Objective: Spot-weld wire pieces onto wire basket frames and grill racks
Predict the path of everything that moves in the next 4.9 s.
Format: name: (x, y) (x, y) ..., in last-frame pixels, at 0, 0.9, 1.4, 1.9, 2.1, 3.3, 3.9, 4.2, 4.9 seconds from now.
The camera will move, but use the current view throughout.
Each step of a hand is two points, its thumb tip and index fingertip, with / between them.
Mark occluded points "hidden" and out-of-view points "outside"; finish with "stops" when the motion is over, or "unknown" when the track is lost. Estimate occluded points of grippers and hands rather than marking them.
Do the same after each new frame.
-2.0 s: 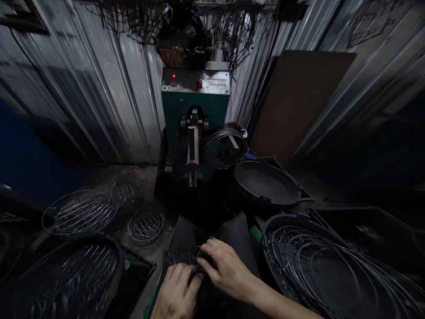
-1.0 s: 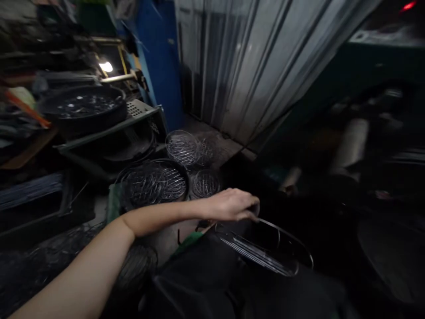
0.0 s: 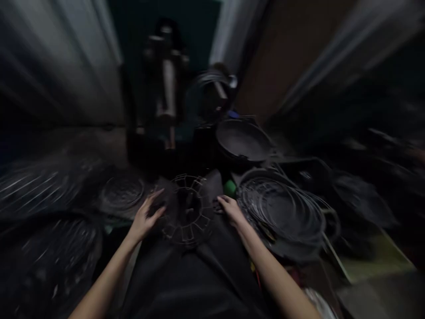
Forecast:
large wire ring: hidden hidden (309, 205) (214, 211) (195, 210) (191, 208) (190, 211) (191, 211) (191, 204)
left hand: (168, 204)/(167, 189) (181, 199)/(173, 188) (178, 198)/(171, 187) (165, 191)/(171, 181) (159, 197)/(161, 189) (158, 197)/(162, 191) (157, 201)/(162, 192) (156, 201)/(162, 194) (163, 194)/(164, 192)
right hand: (219, 192)/(219, 190) (299, 203)/(303, 203) (325, 194)/(331, 194) (231, 182)/(229, 178) (217, 185)/(214, 181) (212, 189)/(211, 186) (211, 190)/(208, 185) (211, 192)/(207, 186) (220, 210)/(222, 200)

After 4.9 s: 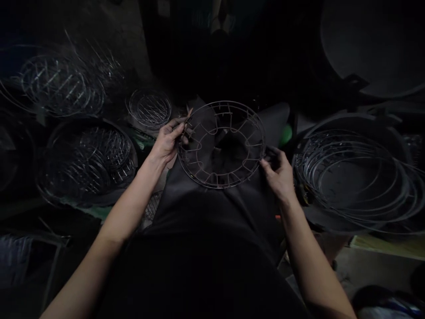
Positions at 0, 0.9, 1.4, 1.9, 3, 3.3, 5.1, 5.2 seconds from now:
round wire basket frame: (222, 145) (208, 143) (216, 152) (229, 165) (223, 146) (233, 147) (235, 146) (238, 146)
large wire ring: (222, 144) (208, 142) (216, 149) (230, 158) (223, 139) hidden hidden hidden
small bent wire piece: hidden hidden hidden hidden hidden hidden (287, 179) (278, 171)
left hand: (186, 124)/(187, 121) (171, 129)/(172, 132) (168, 123)/(170, 131) (191, 133)/(195, 135) (195, 119)/(197, 120) (212, 132)/(210, 100) (216, 156)/(216, 112) (215, 158)/(218, 115)
right hand: (260, 159)/(265, 147) (226, 173)/(229, 165) (280, 157)/(274, 142) (279, 134)/(265, 137) unknown

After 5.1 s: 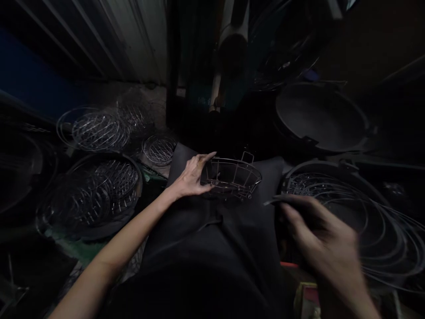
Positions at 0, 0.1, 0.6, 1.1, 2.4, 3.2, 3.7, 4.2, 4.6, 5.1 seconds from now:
round wire basket frame: (230, 178) (232, 178) (235, 161) (222, 134) (217, 116) (221, 143) (227, 154) (227, 153) (231, 142) (223, 134)
small bent wire piece: (270, 203) (263, 197) (249, 160) (226, 127) (219, 110) hidden hidden hidden hidden hidden
small bent wire piece: hidden hidden hidden hidden hidden hidden hidden hidden (238, 137) (225, 126)
left hand: (215, 185)/(215, 153) (215, 186)/(217, 155) (217, 168)/(221, 145) (207, 148)/(207, 127) (203, 129)/(202, 109) (211, 149)/(213, 126) (216, 163)/(211, 133) (214, 160)/(213, 135) (218, 153)/(224, 130) (209, 145)/(213, 123)
right hand: (288, 209)/(280, 204) (268, 199)/(265, 198) (248, 167)/(248, 170) (224, 133)/(224, 139) (219, 117)/(219, 121) (299, 169)/(300, 169) (283, 207)/(283, 203) (305, 195)/(305, 199) (235, 137)/(236, 145) (223, 128)/(225, 133)

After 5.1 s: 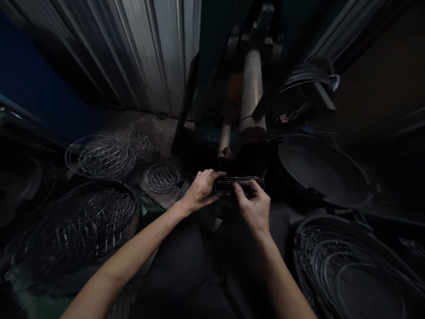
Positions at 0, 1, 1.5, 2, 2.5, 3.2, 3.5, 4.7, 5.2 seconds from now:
round wire basket frame: (234, 187) (226, 168) (230, 177) (238, 219) (228, 210) (240, 194) (234, 190) (227, 168) (228, 174)
small bent wire piece: (237, 181) (231, 163) hidden hidden hidden hidden hidden hidden hidden
small bent wire piece: hidden hidden hidden hidden hidden (260, 203) (242, 186) (230, 163) hidden
left hand: (218, 194)/(224, 174) (214, 175)/(219, 156) (214, 184)/(220, 164) (219, 228)/(221, 189) (216, 213)/(212, 191) (223, 200)/(229, 180) (220, 196)/(223, 177) (214, 175)/(217, 158) (212, 181)/(216, 163)
right hand: (235, 183)/(236, 187) (230, 165)/(231, 169) (279, 206)/(279, 203) (291, 262)/(288, 260) (308, 270)/(308, 265) (262, 210)/(258, 211) (239, 188)/(237, 191) (230, 167)/(228, 169) (267, 194)/(268, 188)

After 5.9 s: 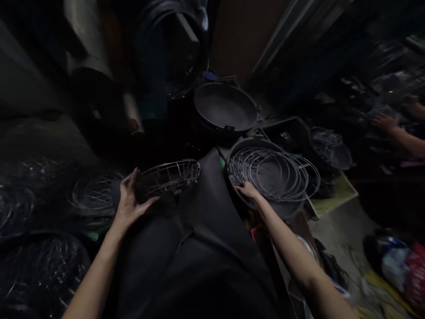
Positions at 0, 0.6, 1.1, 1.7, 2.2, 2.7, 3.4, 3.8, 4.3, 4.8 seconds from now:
round wire basket frame: (167, 178) (167, 177) (175, 178) (168, 182) (141, 165) (137, 158) (136, 155) (137, 153) (134, 150) (134, 146)
small bent wire piece: hidden hidden hidden (165, 179) (144, 160) (140, 152) (138, 150) (138, 148) (137, 144) (138, 144)
left hand: (158, 196)/(137, 170) (157, 186)/(144, 170) (166, 195)/(156, 165) (164, 194)/(153, 171) (144, 176)/(133, 158) (139, 170)/(130, 151) (138, 166)/(129, 148) (138, 166)/(129, 147) (138, 161)/(127, 142) (137, 156)/(126, 139)
right hand: (236, 186)/(238, 187) (237, 185)/(240, 184) (232, 177)/(234, 177) (164, 184)/(170, 187) (142, 164)/(150, 168) (140, 158)/(147, 161) (137, 154)/(142, 157) (138, 153)/(144, 156) (137, 149)/(143, 153) (136, 147)/(140, 151)

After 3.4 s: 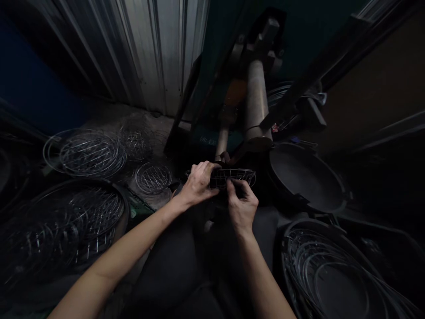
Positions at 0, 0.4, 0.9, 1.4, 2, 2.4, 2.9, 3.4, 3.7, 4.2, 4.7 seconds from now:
round wire basket frame: (223, 179) (224, 178) (222, 173) (222, 169) (227, 213) (227, 210) (238, 214) (237, 214) (236, 215) (231, 201) (227, 190)
small bent wire piece: hidden hidden hidden hidden hidden hidden hidden hidden hidden (245, 204) (234, 184)
left hand: (216, 186)/(220, 170) (215, 186)/(220, 169) (216, 182)/(219, 164) (216, 177)/(218, 161) (233, 233)/(241, 196) (214, 221)/(213, 190) (224, 226)/(232, 192) (222, 218)/(227, 192) (222, 215)/(226, 190) (222, 205)/(230, 187) (220, 195)/(223, 177)
right hand: (229, 181)/(227, 184) (229, 180)/(228, 183) (229, 176)/(227, 180) (228, 174)/(225, 177) (284, 271)/(284, 269) (282, 260)/(283, 258) (292, 269)/(294, 252) (267, 259)/(264, 256) (265, 263)/(261, 264) (245, 206)/(240, 208) (233, 187)/(231, 190)

